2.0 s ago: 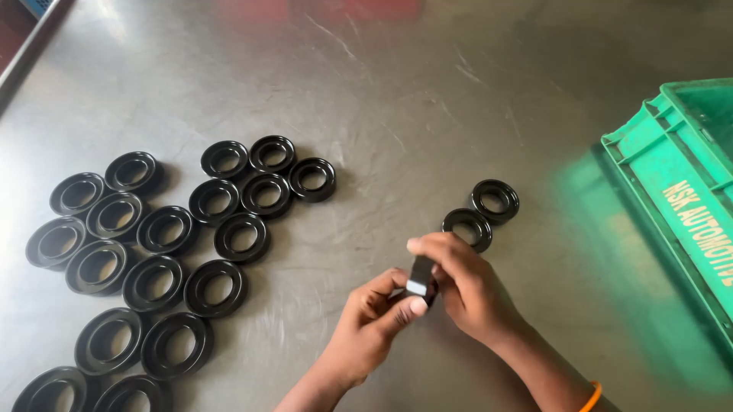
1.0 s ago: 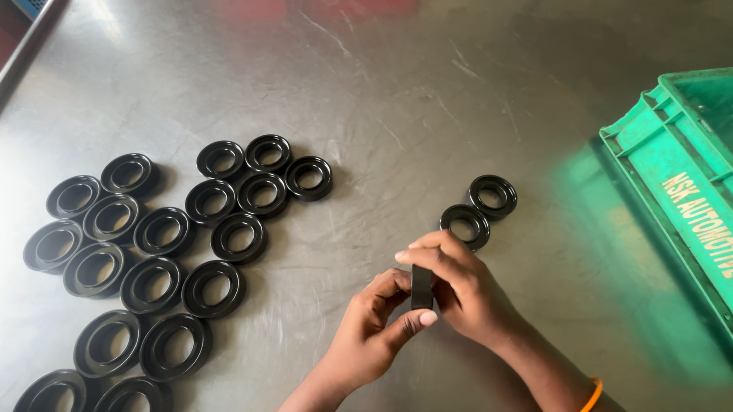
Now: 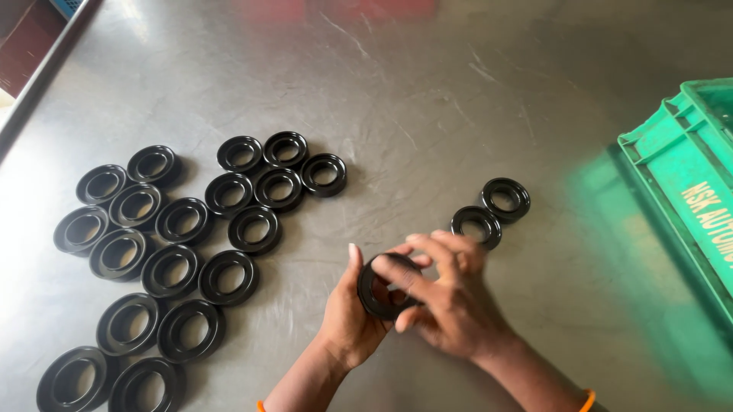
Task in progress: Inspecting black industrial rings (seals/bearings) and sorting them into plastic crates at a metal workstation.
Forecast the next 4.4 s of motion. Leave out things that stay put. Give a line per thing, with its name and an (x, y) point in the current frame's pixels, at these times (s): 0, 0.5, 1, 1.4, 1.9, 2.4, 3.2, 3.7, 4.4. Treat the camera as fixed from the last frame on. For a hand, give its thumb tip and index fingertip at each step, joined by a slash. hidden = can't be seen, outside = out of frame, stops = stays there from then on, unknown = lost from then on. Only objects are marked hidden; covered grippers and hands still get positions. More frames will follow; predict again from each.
black ring seal: (387, 286) (413, 294) (462, 232) (468, 234) (468, 234) (468, 234) (468, 234) (468, 234) (474, 214)
black ring seal: (324, 174) (324, 174) (336, 183) (407, 273) (411, 282) (408, 294) (365, 281) (385, 299) (439, 239)
black ring seal: (278, 189) (278, 189) (278, 189) (278, 189) (278, 189) (278, 189) (278, 189) (278, 189) (302, 211)
left hand: (342, 244)/(406, 244) (430, 329)/(417, 241) (353, 200)/(344, 195) (410, 297)/(417, 286) (426, 316)/(425, 299) (420, 311)/(424, 300) (321, 250)/(385, 246) (405, 296)/(379, 238) (313, 232)/(297, 209)
right hand: (392, 326)/(384, 265) (404, 280)/(408, 227) (475, 219)/(483, 194) (423, 260)/(414, 234) (411, 293)/(404, 246) (418, 278)/(396, 252) (383, 325)/(374, 303) (415, 280)/(422, 294) (445, 230)/(465, 198)

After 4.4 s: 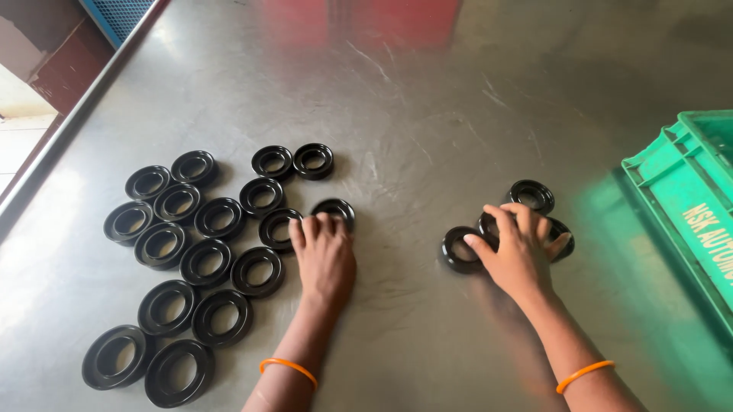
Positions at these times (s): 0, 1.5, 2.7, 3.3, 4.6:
black ring seal: (463, 248) (524, 274) stops
black ring seal: (333, 216) (441, 290) (424, 263) (417, 135) (417, 135)
black ring seal: (281, 229) (281, 229) (281, 229) (308, 230) (441, 301)
left hand: (344, 236)/(331, 213) (456, 326)/(457, 290) (426, 308)/(424, 280) (316, 256)/(313, 242) (445, 335)/(446, 321)
right hand: (469, 241)/(488, 212) (454, 298)/(452, 324) (417, 280)/(413, 245) (428, 219)/(441, 188) (444, 307)/(433, 270)

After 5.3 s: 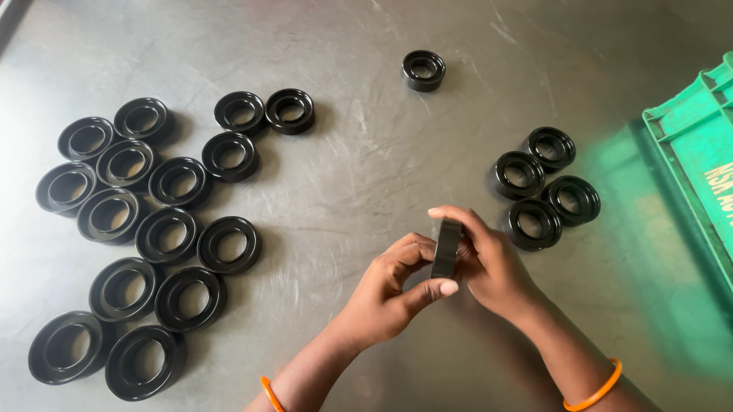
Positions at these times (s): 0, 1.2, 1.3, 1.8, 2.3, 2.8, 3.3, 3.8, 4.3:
black ring seal: (447, 248) (402, 269) (401, 265) (423, 248) (482, 203) (494, 202) stops
black ring seal: (229, 245) (229, 245) (229, 245) (229, 245) (301, 199) (447, 253) (441, 245) (448, 249) (409, 236)
left hand: (453, 287)/(451, 271) (366, 219)/(419, 229) (389, 229)/(410, 224) (366, 236)/(323, 207) (320, 223)/(307, 208) (445, 279)/(446, 271) (448, 281)/(452, 265) (455, 291)/(449, 271) (367, 220)/(410, 229)
right hand: (446, 253)/(432, 218) (411, 327)/(388, 260) (434, 330)/(400, 291) (431, 242)/(446, 201) (494, 193)/(509, 164) (450, 243)/(435, 211) (441, 251)/(432, 211) (439, 255)/(430, 210) (421, 252)/(420, 224)

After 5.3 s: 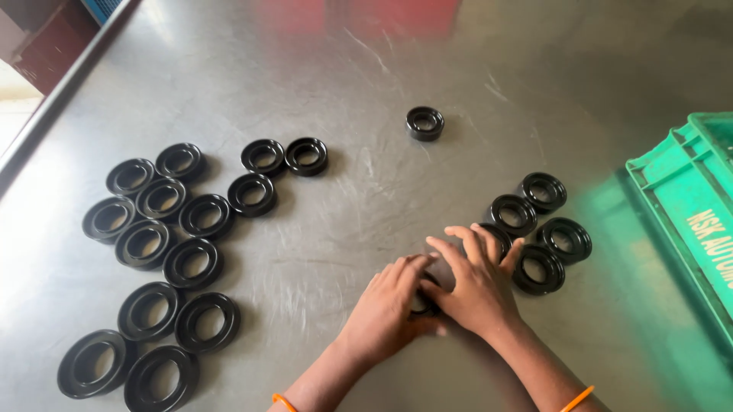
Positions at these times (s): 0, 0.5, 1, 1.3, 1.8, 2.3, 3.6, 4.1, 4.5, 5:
black ring seal: (424, 295) (464, 258) (477, 250) stops
black ring seal: (306, 156) (313, 173) (432, 295) (422, 299) (430, 299) (431, 310) (384, 302) (408, 314) (452, 306) (505, 305)
black ring seal: (252, 195) (252, 195) (252, 195) (252, 195) (252, 195) (252, 195) (252, 195) (252, 195) (242, 197) (421, 274)
left hand: (442, 332)/(430, 256) (326, 186)/(318, 176) (432, 314)/(434, 309) (425, 325)/(429, 315) (432, 330)/(436, 319) (430, 329)/(432, 327) (338, 263)/(403, 258) (436, 353)/(402, 253) (297, 220)/(264, 181) (419, 307)/(415, 299)
right hand: (420, 285)/(433, 242) (471, 246)/(487, 215) (445, 276)/(426, 254) (444, 290)/(424, 257) (443, 301)/(419, 260) (445, 295)/(418, 273) (419, 331)/(411, 297) (410, 306)/(427, 296) (460, 307)/(439, 260) (441, 282)/(423, 272)

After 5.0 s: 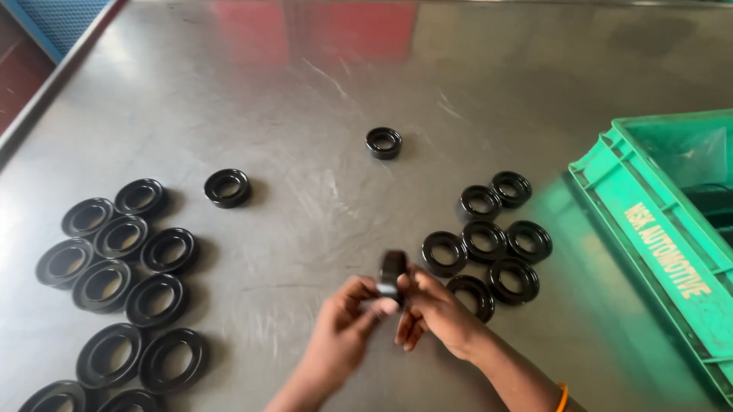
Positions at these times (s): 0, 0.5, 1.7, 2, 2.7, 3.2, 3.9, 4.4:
black ring seal: (392, 275) (406, 293) (405, 293) (395, 290) (376, 315) (405, 313) (453, 253) (453, 253)
black ring seal: (227, 188) (227, 188) (227, 188) (227, 188) (227, 188) (227, 188) (298, 206) (400, 309)
left hand: (391, 306)/(387, 299) (407, 325)/(410, 319) (412, 326)/(411, 316) (381, 294)/(401, 291) (343, 280)/(388, 285) (421, 348)/(413, 266) (296, 222)/(297, 219) (403, 336)/(407, 325)
right hand: (411, 281)/(395, 273) (421, 301)/(402, 267) (412, 302)/(397, 268) (405, 294)/(396, 270) (391, 378)/(359, 324) (405, 297)/(403, 248) (454, 242)/(458, 227) (416, 302)/(391, 270)

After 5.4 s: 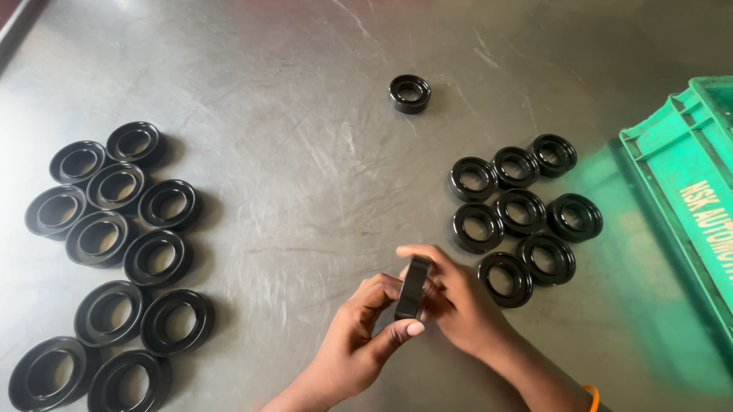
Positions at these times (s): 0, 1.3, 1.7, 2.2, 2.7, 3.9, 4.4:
black ring seal: (520, 212) (520, 212) (520, 212) (520, 212) (533, 202) (541, 211) (541, 211)
black ring seal: (476, 227) (476, 227) (476, 227) (476, 227) (486, 211) (500, 219) (500, 219)
black ring seal: (413, 288) (362, 294) (374, 304) (397, 274) (448, 234) (465, 244) (465, 244)
black ring seal: (168, 204) (168, 204) (168, 204) (168, 204) (149, 200) (411, 306) (412, 293)
left hand: (420, 326)/(417, 308) (316, 256)/(379, 251) (346, 255)/(395, 261) (394, 297)/(368, 225) (205, 224)/(165, 187) (420, 324)/(424, 309) (422, 331)/(420, 315)
right hand: (409, 294)/(404, 255) (375, 339)/(357, 317) (378, 397)/(354, 331) (405, 265)/(410, 228) (459, 225)/(470, 197) (416, 290)/(400, 260) (413, 289)/(405, 262)

